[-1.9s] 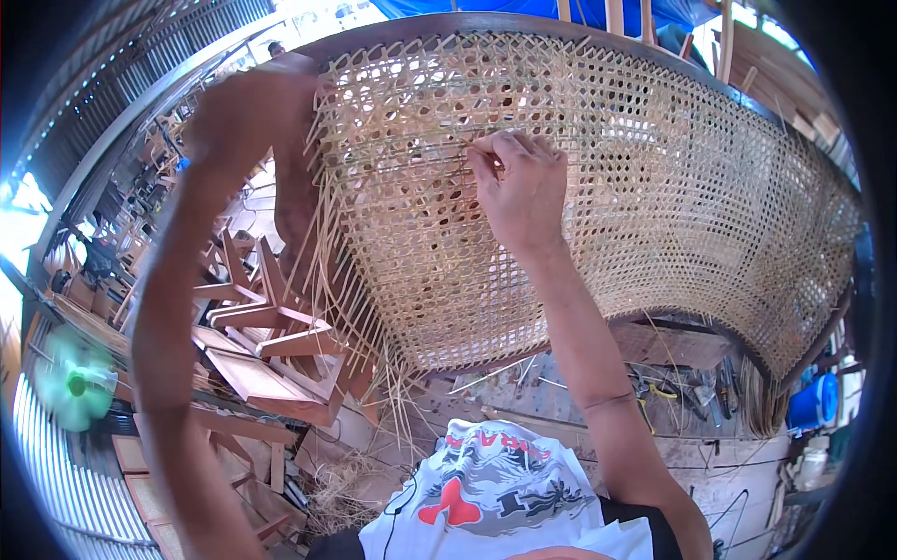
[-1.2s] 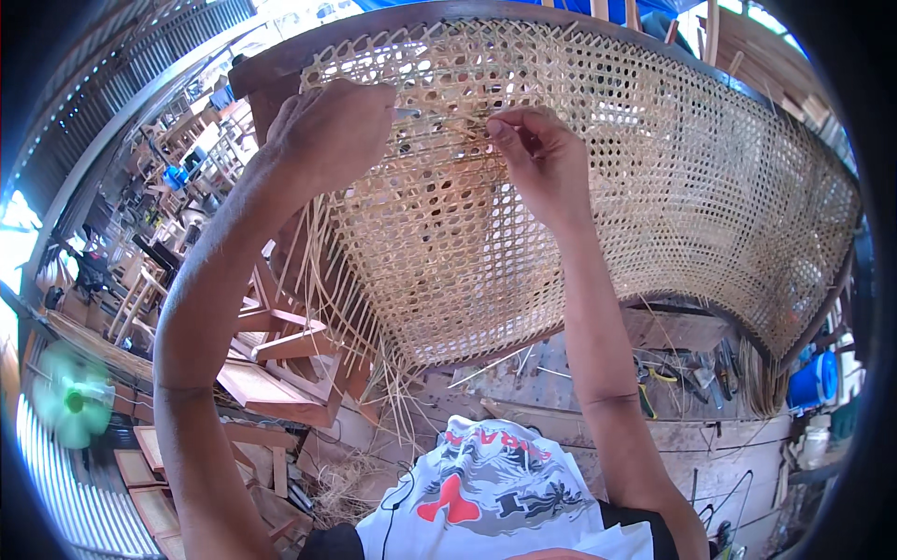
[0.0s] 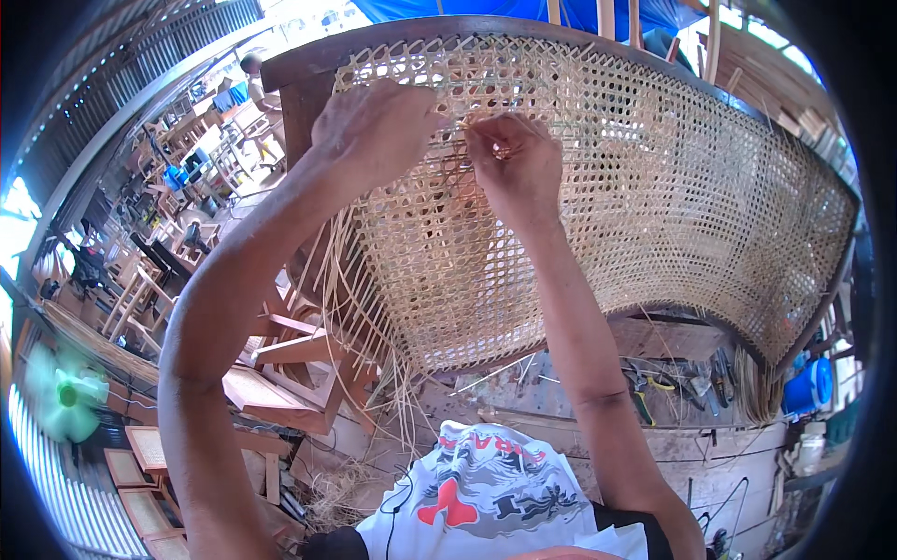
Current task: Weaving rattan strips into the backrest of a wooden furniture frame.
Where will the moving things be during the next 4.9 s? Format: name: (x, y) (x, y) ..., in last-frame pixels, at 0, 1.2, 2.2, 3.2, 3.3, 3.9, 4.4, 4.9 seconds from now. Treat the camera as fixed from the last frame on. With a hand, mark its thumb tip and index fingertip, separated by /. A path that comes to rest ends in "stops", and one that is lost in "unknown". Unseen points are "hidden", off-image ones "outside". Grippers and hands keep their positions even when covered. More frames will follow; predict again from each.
thin rattan weaving strip: (460, 122) (473, 72) (437, 112) (446, 96) (448, 98) (449, 92) (396, 98) (305, 48)
small metal weaving tool: (440, 112) (357, 88) (422, 111) (382, 96) (383, 96) (387, 95) (368, 87) (349, 80)
left hand: (398, 114)/(376, 122) (320, 80)/(311, 82) (393, 111)/(355, 122) (334, 97)/(328, 99) (343, 94)/(332, 99) (335, 107)/(334, 111) (348, 100)/(327, 105) (224, 47)/(195, 69)
right hand: (442, 137)/(453, 141) (465, 102)/(452, 94) (418, 126)/(427, 124) (432, 112)/(432, 115) (433, 109)/(433, 113) (428, 106)/(430, 112) (379, 108)/(390, 107) (335, 88)/(359, 63)

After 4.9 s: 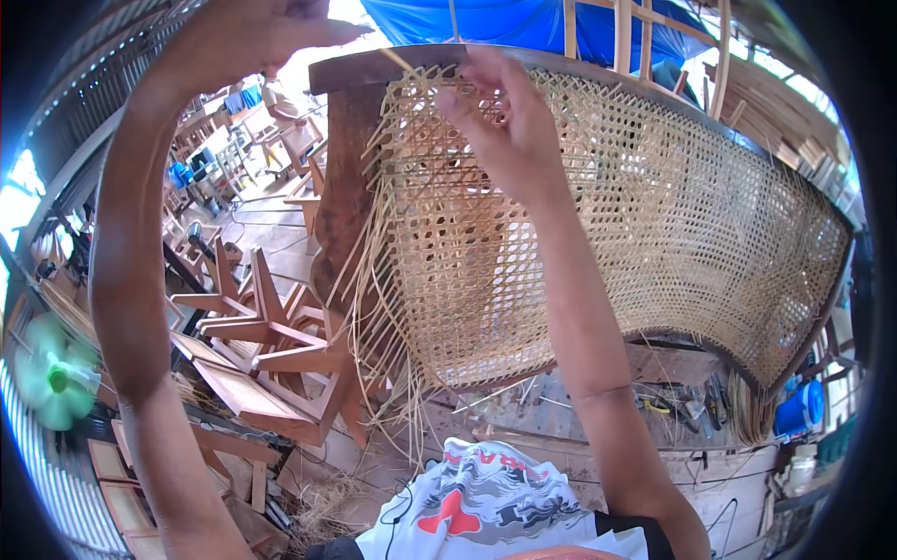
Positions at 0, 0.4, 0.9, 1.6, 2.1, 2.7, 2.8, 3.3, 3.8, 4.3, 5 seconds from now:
thin rattan weaving strip: (401, 62) (464, 99) (474, 99) (376, 63) (453, 73) (452, 92) (434, 92) (363, 66) (389, 55) (428, 76) (401, 78)
small metal weaving tool: (426, 100) (413, 92) hidden hidden (398, 66) (414, 91) (411, 94) (387, 85) (360, 76) (392, 84) (354, 95)
left hand: (322, 39)/(281, 53) (369, 87)/(358, 87) (387, 107)/(378, 107) (313, 58)/(288, 46) (360, 62)/(337, 69) (384, 86)/(358, 85) (390, 89)/(358, 92) (292, 58)/(240, 68) (325, 80)/(305, 87) (362, 89)/(338, 90) (319, 97)/(302, 107)
right hand: (421, 106)/(440, 86) (447, 109)/(449, 113) (454, 111)/(460, 116) (426, 127)/(433, 111) (424, 90)/(427, 93) (437, 103)/(441, 105) (424, 103)/(430, 102) (394, 120)/(403, 100) (387, 70)/(383, 75) (411, 85)/(418, 95) (383, 84)/(392, 87)

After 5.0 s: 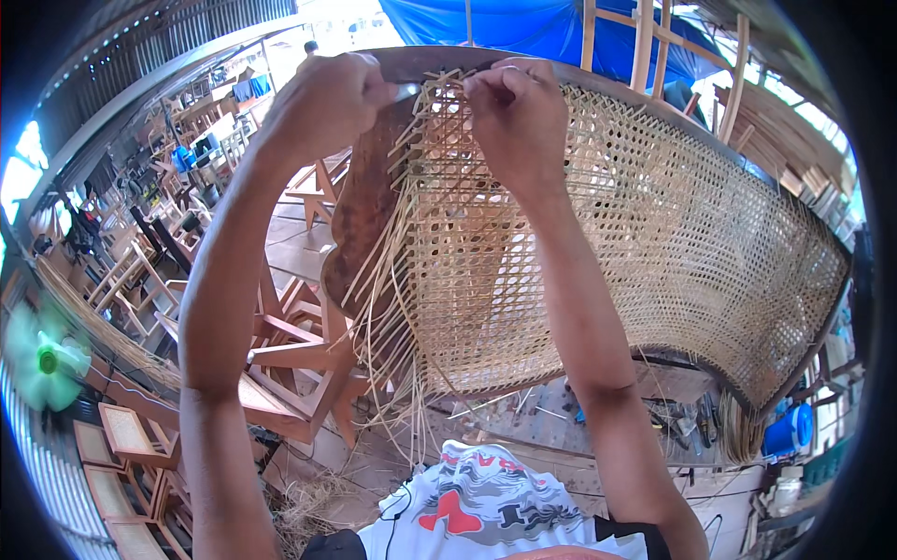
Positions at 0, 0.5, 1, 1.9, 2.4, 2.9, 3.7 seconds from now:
thin rattan weaving strip: (461, 81) (432, 81) (417, 55) (429, 92) hidden hidden hidden
small metal weaving tool: (406, 91) (425, 73) hidden hidden hidden hidden hidden
left hand: (371, 87)/(349, 95) (391, 76)/(373, 83) (353, 30)/(322, 49) (409, 59)/(388, 53) unknown
right hand: (441, 84)/(450, 89) (430, 97)/(428, 91) (521, 112)/(532, 93) (622, 180)/(638, 136) (618, 496)/(617, 502) (620, 512)/(621, 514) (587, 435)/(598, 406)

